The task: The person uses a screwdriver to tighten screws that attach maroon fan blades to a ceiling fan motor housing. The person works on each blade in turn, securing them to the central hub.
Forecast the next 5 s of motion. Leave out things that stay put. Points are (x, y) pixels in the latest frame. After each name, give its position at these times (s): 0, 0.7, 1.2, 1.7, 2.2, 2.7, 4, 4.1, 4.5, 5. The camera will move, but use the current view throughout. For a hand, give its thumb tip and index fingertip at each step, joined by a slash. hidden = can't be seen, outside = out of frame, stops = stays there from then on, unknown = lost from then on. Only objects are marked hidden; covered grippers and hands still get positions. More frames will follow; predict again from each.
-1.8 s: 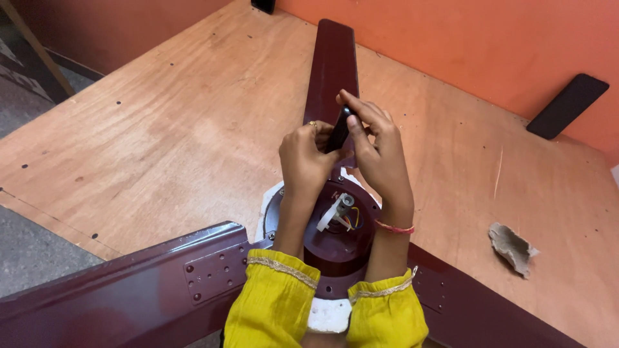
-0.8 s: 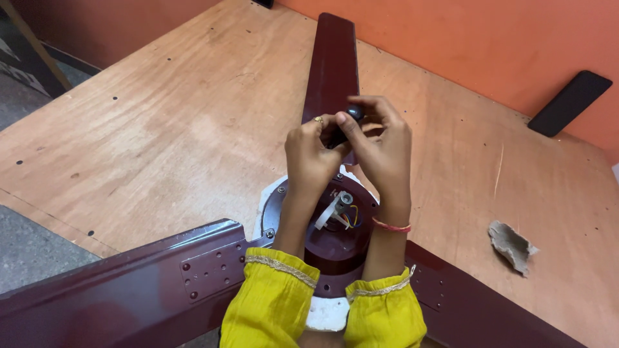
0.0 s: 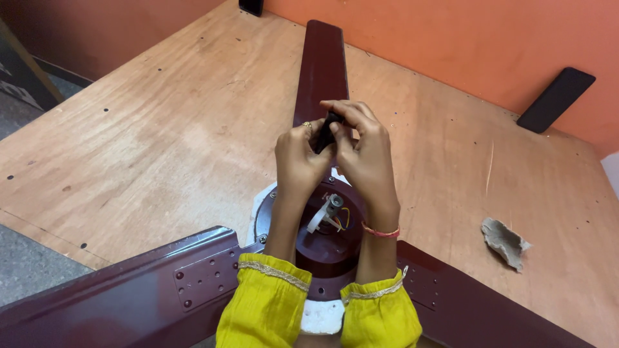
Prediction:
left hand: (336, 134)/(332, 121) (335, 139)/(332, 121) (333, 133)/(323, 120) (331, 138)/(325, 126) (332, 135)/(319, 108) (329, 132)/(322, 118) (332, 135)/(326, 134) (332, 135)/(326, 135) (336, 144)/(330, 134) (342, 140)/(338, 121)
right hand: (336, 124)/(324, 103) (328, 117)/(336, 98) (324, 115)/(325, 97) (321, 116)/(337, 104) (325, 113)/(325, 93) (315, 117)/(329, 106) (322, 116)/(322, 100) (319, 116)/(323, 101) (323, 113)/(340, 102) (331, 106)/(343, 89)

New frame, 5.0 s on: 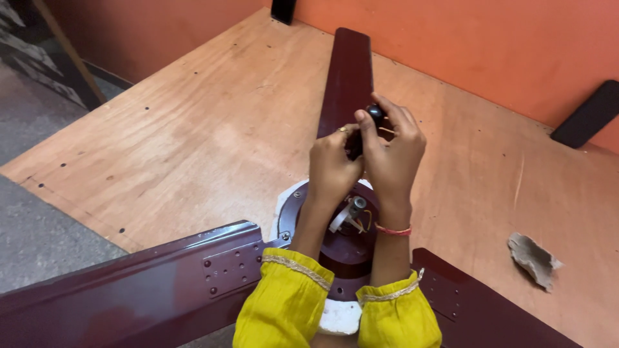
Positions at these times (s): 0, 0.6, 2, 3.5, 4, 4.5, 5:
black-handled screwdriver: (358, 141) (373, 141) (372, 146) (364, 140) stops
left hand: (368, 147)/(365, 127) (371, 160)/(371, 133) (378, 153)/(363, 145) (368, 156)/(359, 138) stops
right hand: (360, 113)/(373, 96) (384, 115)/(383, 98) (383, 124)/(374, 103) (368, 116)/(378, 99) stops

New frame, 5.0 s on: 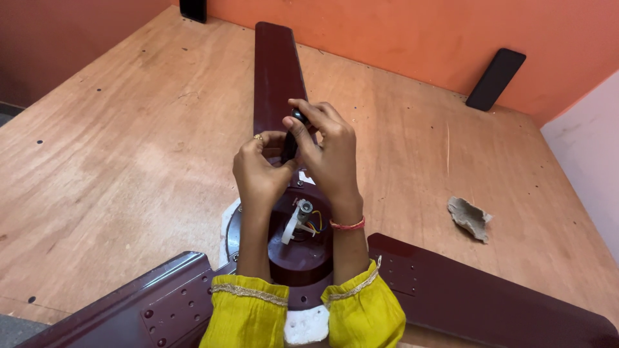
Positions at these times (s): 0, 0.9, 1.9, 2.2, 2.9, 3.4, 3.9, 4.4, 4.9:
black-handled screwdriver: (291, 143) (292, 150) (311, 153) (305, 145) (373, 252) (286, 289) (246, 276) (249, 262) (249, 252)
left hand: (300, 156)/(287, 141) (304, 156)/(292, 141) (311, 168)/(303, 151) (302, 156)/(292, 142) (343, 296)/(310, 246) (336, 335)/(317, 287) (331, 336)/(317, 296) (328, 334)/(315, 296) (245, 271)/(233, 240)
right hand: (286, 120)/(292, 100) (287, 126)/(290, 115) (290, 120)/(314, 138) (297, 152)/(307, 124) (366, 248)/(367, 232) (292, 300)/(299, 268) (251, 278)/(233, 235) (236, 260)/(236, 214) (237, 261)/(247, 221)

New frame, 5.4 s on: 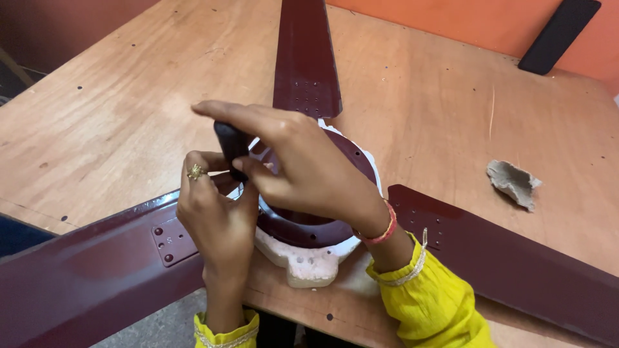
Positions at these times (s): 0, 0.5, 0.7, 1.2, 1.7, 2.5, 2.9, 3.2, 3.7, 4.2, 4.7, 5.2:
black-handled screwdriver: (235, 158) (241, 148) (240, 149) (241, 161) (251, 153) (239, 164) (238, 164) (239, 163) (239, 164) (252, 167) (247, 170) (246, 161)
left hand: (249, 168)/(227, 163) (256, 180)/(235, 154) (258, 176)/(233, 151) (256, 169)/(234, 145) (252, 174)/(237, 142) (253, 179)/(232, 147) (254, 180)/(233, 147) (254, 179)/(233, 146) (254, 180)/(234, 147) (259, 181)/(247, 155) (274, 190)/(247, 140) (263, 169)/(268, 155)
right hand: (238, 161)/(201, 101) (218, 157)/(209, 87) (213, 155)/(227, 106) (225, 134)/(210, 113) (223, 135)/(247, 106) (223, 150)/(216, 105) (224, 150)/(210, 101) (223, 149)/(216, 104) (226, 149)/(216, 106) (245, 145)/(225, 116) (226, 159)/(233, 129) (220, 149)/(240, 131)

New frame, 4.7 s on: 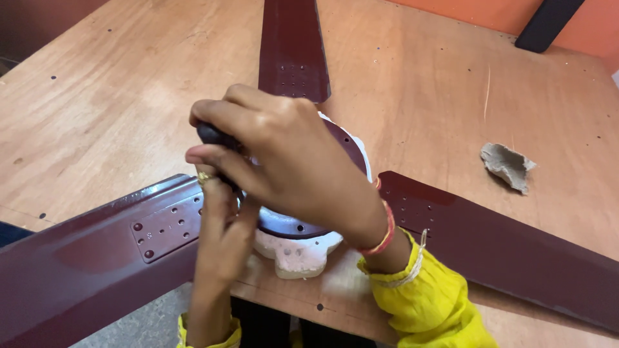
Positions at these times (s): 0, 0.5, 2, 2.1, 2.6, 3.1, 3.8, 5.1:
black-handled screwdriver: (224, 162) (225, 152) (206, 139) (206, 134) (189, 134) (219, 130) (219, 141) (233, 157)
left hand: (258, 183)/(226, 129) (246, 160)/(252, 145) (207, 124)/(225, 133) (210, 123)/(227, 134) (204, 147)/(191, 113) (171, 264)/(140, 248) (222, 232)/(194, 218) (250, 229)/(208, 188)
right hand: (196, 151)/(204, 118) (190, 140)/(213, 119) (204, 118)/(164, 81) (195, 108)/(167, 75) (151, 120)/(170, 76) (192, 118)/(199, 74) (185, 116)/(216, 97) (215, 147)/(219, 109)

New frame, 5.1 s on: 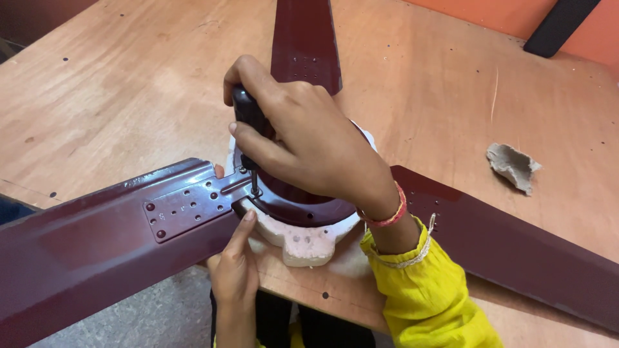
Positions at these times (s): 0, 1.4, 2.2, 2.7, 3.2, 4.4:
black-handled screwdriver: (250, 137) (406, 130) (411, 146) (413, 149) (417, 142) (404, 151)
left hand: (258, 215)/(217, 173) (256, 213)/(226, 179) (256, 214)/(226, 179) (256, 216)/(231, 186) (253, 218)/(234, 193) (258, 214)/(223, 175)
right hand: (233, 127)/(239, 90) (379, 116)/(412, 76) (393, 139)/(412, 120) (421, 160)/(424, 145) (402, 141)/(423, 125) (425, 130)/(405, 101)

